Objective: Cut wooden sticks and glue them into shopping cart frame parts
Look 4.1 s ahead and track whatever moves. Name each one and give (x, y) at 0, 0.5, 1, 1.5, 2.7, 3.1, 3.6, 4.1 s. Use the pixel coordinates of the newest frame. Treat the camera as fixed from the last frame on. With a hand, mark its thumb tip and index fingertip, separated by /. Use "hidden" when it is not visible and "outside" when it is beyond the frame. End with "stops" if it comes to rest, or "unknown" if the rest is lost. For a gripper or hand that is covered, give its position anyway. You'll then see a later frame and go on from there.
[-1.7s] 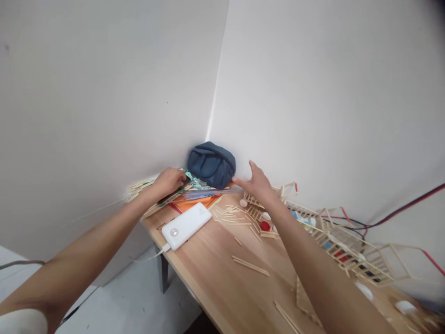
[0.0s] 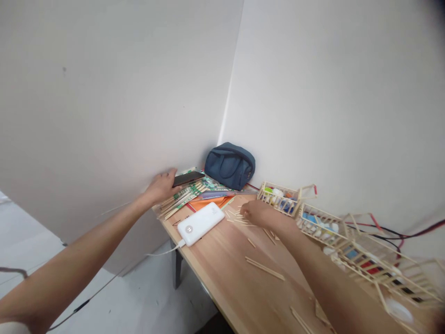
black smartphone: (186, 178) (190, 181) (190, 177) (189, 172) (195, 171) (193, 180) (197, 182) (192, 181)
green-printed clear chopstick wrapper: hidden hidden hidden hidden hidden hidden (222, 172) (302, 166)
left hand: (180, 186)/(176, 170) (186, 194)/(183, 172) (188, 187)/(187, 166) (177, 183)/(183, 159) (181, 177)/(189, 158) (185, 184)/(192, 167) (192, 182)/(198, 177) (233, 197)/(232, 191)
right hand: (240, 212)/(242, 213) (251, 255)/(251, 235) (238, 217)/(235, 207) (194, 196)/(194, 188) (189, 196)/(185, 194) (197, 193)/(195, 194) (220, 174)/(215, 174) (293, 165)/(288, 166)

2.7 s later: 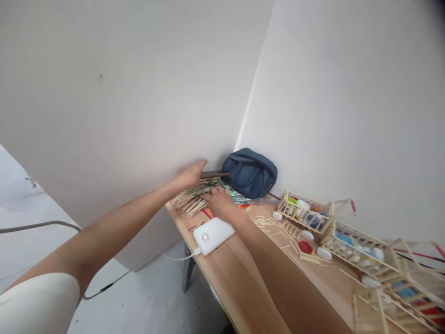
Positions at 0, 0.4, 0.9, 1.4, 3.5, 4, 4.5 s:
black smartphone: (212, 174) (210, 184) stops
green-printed clear chopstick wrapper: hidden hidden (241, 178) (346, 179) hidden outside outside
left hand: (198, 180)/(206, 161) (202, 187)/(209, 170) (209, 186)/(216, 181) (252, 205)/(250, 198) (249, 196)/(246, 189) (259, 188)/(256, 182) (311, 235)/(302, 239)
right hand: (206, 201)/(201, 198) (214, 198)/(212, 198) (239, 180)/(234, 179) (335, 177)/(325, 177) unknown

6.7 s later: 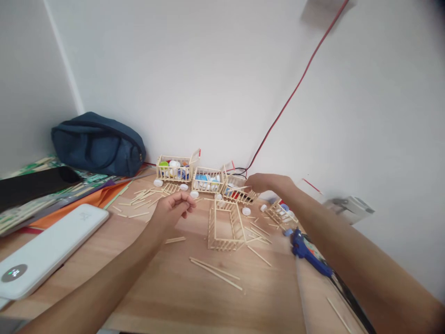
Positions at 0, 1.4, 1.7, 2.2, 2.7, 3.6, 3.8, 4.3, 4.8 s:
green-printed clear chopstick wrapper: hidden (306, 217) (286, 234) outside (356, 332) (266, 281) (266, 276) (251, 284) (290, 266)
black pen: hidden (243, 227) (215, 257) (245, 310) (297, 302) (268, 267) (273, 266) (238, 307) (289, 265)
black pen cap: hidden (263, 225) (204, 289) outside outside (193, 215) stops
pair of short wooden sticks: (175, 240) (175, 240) (175, 240) (175, 240) (175, 240) (175, 240) (175, 240) (167, 244) (160, 240)
left hand: (192, 204)/(193, 204) (228, 232)/(229, 208) (227, 249)/(232, 262) (240, 285)/(248, 275) outside (173, 216)/(176, 213) (28, 198)/(43, 190) (158, 250)/(160, 259) (181, 258)/(186, 260)
right hand: (250, 190)/(248, 193) (290, 225)/(278, 225) (262, 236)/(245, 224) (247, 323)/(241, 321) (325, 291)/(313, 298) (271, 250)/(267, 260) (274, 251)/(274, 265) (239, 268)/(234, 293) (290, 245)/(288, 260)

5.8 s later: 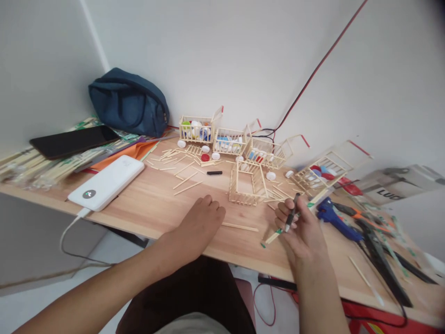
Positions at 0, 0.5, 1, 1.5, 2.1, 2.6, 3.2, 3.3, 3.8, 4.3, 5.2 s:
green-printed clear chopstick wrapper: (296, 218) (298, 219) (302, 217) (301, 215) (279, 216) (293, 223) (304, 214) (309, 195) (275, 191) (269, 197) (302, 214)
black pen: (291, 215) (295, 214) (295, 213) (293, 213) (264, 211) (224, 182) (230, 166) (231, 170) (266, 186) (262, 201) (286, 210)
black pen cap: (214, 173) (214, 173) (214, 173) (214, 173) (214, 173) (214, 173) (216, 173) (216, 173) (217, 173) (225, 173) (265, 178)
pair of medium wooden sticks: (233, 225) (229, 215) (220, 204) (218, 190) stops
left hand: (210, 225)/(218, 226) (210, 209)/(212, 215) (200, 196)/(201, 202) (206, 194)/(207, 199) (267, 221)/(261, 231) (217, 191)/(214, 197) (229, 173)/(221, 180) (235, 173)/(224, 184) (218, 169)/(218, 171) (224, 170)/(224, 172) (243, 180)/(261, 171)
right hand: (298, 199)/(292, 209) (301, 200)/(296, 210) (306, 197)/(298, 207) (298, 194)/(290, 206) (274, 196)/(261, 202) (286, 204)/(271, 206) (288, 197)/(275, 199) (280, 187)/(268, 188) (263, 171)/(253, 181) (251, 184)/(247, 199) (284, 196)/(276, 212)

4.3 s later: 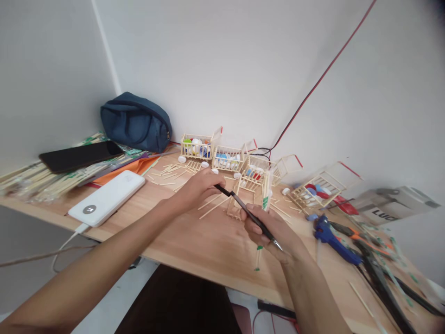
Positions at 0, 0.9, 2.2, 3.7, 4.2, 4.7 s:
green-printed clear chopstick wrapper: (264, 218) (296, 236) (250, 237) (275, 292) (378, 248) hidden
black pen: (257, 222) (281, 231) (281, 213) stops
black pen cap: (222, 190) (260, 197) (280, 200) stops
long wooden chopstick: hidden hidden (254, 217) (354, 310) outside (327, 319)
long wooden chopstick: hidden hidden (250, 208) (351, 305) outside (369, 311)
left hand: (221, 188)/(222, 190) (239, 200)/(256, 192) (260, 220)/(258, 237) (274, 241)/(281, 260) (251, 235)/(257, 241) (202, 228)/(207, 228)
right hand: (247, 204)/(243, 219) (278, 217)/(271, 233) (256, 239)/(243, 262) (324, 279)/(322, 283) (404, 271)/(411, 272) (350, 246)/(340, 269)

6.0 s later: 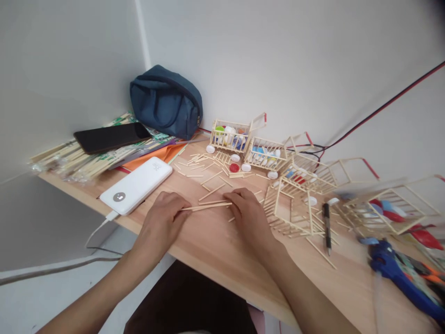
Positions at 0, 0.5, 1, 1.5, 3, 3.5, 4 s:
long wooden chopstick: (202, 205) (180, 190) stops
long wooden chopstick: (203, 208) (209, 205) (199, 223) (212, 236) (202, 242) (258, 270) (256, 240)
left hand: (189, 208)/(189, 212) (202, 209)/(204, 209) (191, 229)/(192, 230) (205, 240)/(209, 243) (211, 251)/(216, 255) (247, 251)/(254, 253) (254, 247)/(261, 247)
right hand: (232, 202)/(222, 198) (230, 206)/(222, 203) (239, 240)/(235, 216) (244, 261)/(245, 232) (264, 272)/(258, 257) (246, 264)/(245, 271) (251, 250)/(247, 254)

